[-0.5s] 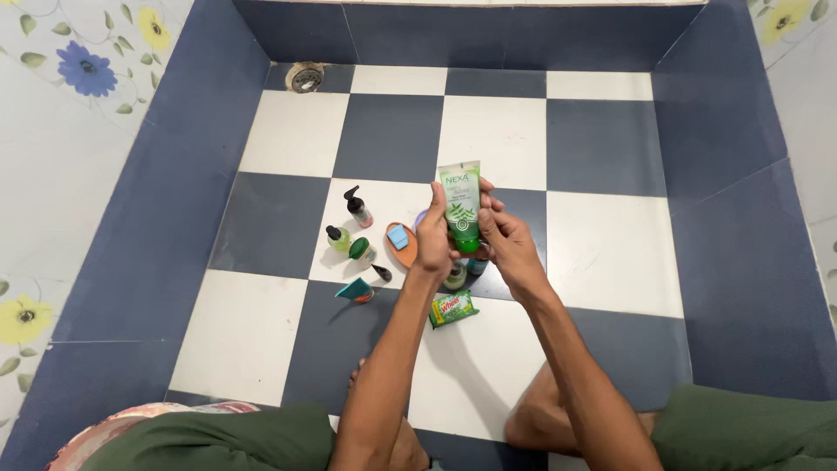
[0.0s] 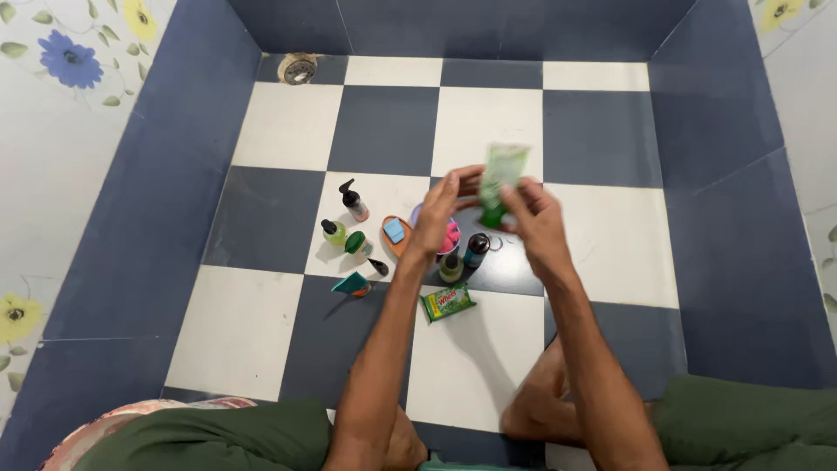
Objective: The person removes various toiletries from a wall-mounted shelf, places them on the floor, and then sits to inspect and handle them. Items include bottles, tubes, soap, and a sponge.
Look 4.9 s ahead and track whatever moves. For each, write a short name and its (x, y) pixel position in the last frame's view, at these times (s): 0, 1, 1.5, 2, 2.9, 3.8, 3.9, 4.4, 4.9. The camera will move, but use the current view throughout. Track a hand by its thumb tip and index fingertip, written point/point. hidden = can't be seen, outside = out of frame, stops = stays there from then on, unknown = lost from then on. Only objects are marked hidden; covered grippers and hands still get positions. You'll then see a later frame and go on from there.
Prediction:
green face wash tube: (501, 184) (551, 223) (515, 278) (482, 280) (473, 289) stops
teal and orange face wash tube: (352, 284) (352, 284) (352, 284) (352, 284) (356, 274) (358, 255) (359, 258) (366, 259) (366, 259)
left hand: (451, 174)/(484, 171) (449, 187)/(469, 190) (444, 200)/(460, 200) (366, 247)/(365, 245) (338, 263)/(352, 256) (289, 217)/(364, 194) (302, 215)/(374, 196) (309, 209)/(387, 197) (310, 209)/(387, 195)
right hand: (508, 191)/(498, 188) (535, 213)/(541, 210) (511, 271)/(520, 269) (495, 289)/(504, 284) (480, 302)/(512, 292) (377, 277)/(356, 286) (377, 279)/(361, 289) stops

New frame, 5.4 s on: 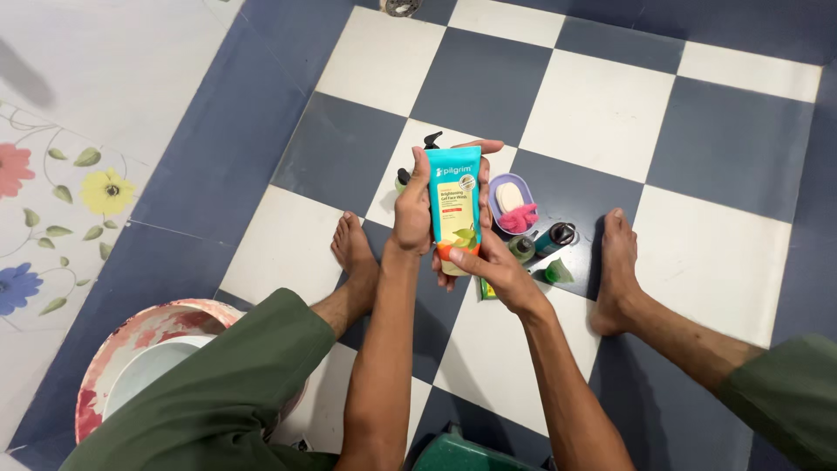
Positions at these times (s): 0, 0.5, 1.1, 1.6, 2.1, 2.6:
teal and orange face wash tube: (456, 211) (463, 191) (438, 206) (464, 238) (480, 237) (485, 236)
left hand: (410, 144)/(495, 144) (425, 141)/(466, 133) (365, 151)/(470, 140) (384, 152)/(518, 148) (414, 130)/(544, 133) (429, 130)/(545, 140)
right hand: (453, 251)/(439, 243) (458, 225)/(471, 185) (440, 233)/(434, 226) (464, 254)/(448, 243) (487, 235)/(457, 243) (494, 228)/(469, 238)

